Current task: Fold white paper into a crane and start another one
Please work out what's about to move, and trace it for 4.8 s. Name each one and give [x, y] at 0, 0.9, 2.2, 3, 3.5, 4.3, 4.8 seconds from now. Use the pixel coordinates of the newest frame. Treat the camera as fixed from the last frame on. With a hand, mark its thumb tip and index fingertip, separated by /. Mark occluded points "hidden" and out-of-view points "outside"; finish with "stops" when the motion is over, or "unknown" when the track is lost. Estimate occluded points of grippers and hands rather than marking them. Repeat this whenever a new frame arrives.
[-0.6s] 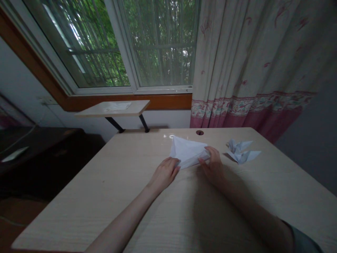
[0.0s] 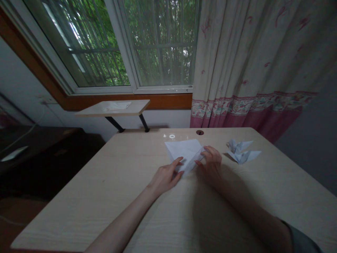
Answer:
white origami paper sheet: [186, 153] [184, 157] [182, 158] stops
left hand: [182, 173]/[183, 159] [179, 171]/[184, 167] [178, 174]/[185, 170] stops
right hand: [198, 160]/[200, 153] [196, 163]/[195, 159] [193, 171]/[188, 167] [198, 166]/[192, 165] [197, 163]/[199, 167] stops

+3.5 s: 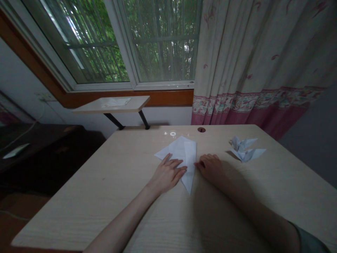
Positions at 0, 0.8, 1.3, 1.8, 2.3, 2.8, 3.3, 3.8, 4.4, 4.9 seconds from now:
right hand: [199, 161]/[201, 165] [198, 161]/[202, 165] [199, 161]/[201, 166] [198, 165]/[201, 169] [197, 171]/[200, 174] [195, 177]/[200, 179] [193, 184]/[200, 184] [195, 190]/[199, 191] [193, 196]/[199, 196] [193, 172]/[196, 178]

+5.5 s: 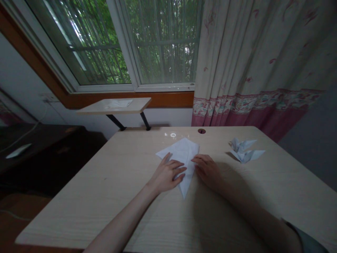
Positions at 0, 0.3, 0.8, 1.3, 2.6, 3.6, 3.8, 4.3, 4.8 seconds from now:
left hand: [184, 175]/[188, 171] [184, 175]/[189, 172] [185, 179]/[189, 176] [191, 200]/[190, 177] [183, 169]/[179, 155] [178, 166]/[185, 157] [184, 171]/[187, 166] [183, 169]/[187, 166] [176, 167]/[183, 165]

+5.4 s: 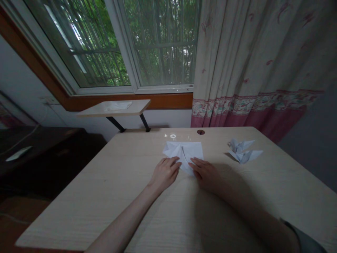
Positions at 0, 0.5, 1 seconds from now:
white origami paper sheet: [185, 155] [193, 158] [195, 159]
left hand: [177, 168]/[181, 164] [182, 172]/[185, 164] [182, 176]/[186, 170]
right hand: [197, 171]/[189, 165] [193, 174]/[194, 172] [193, 175]/[195, 173]

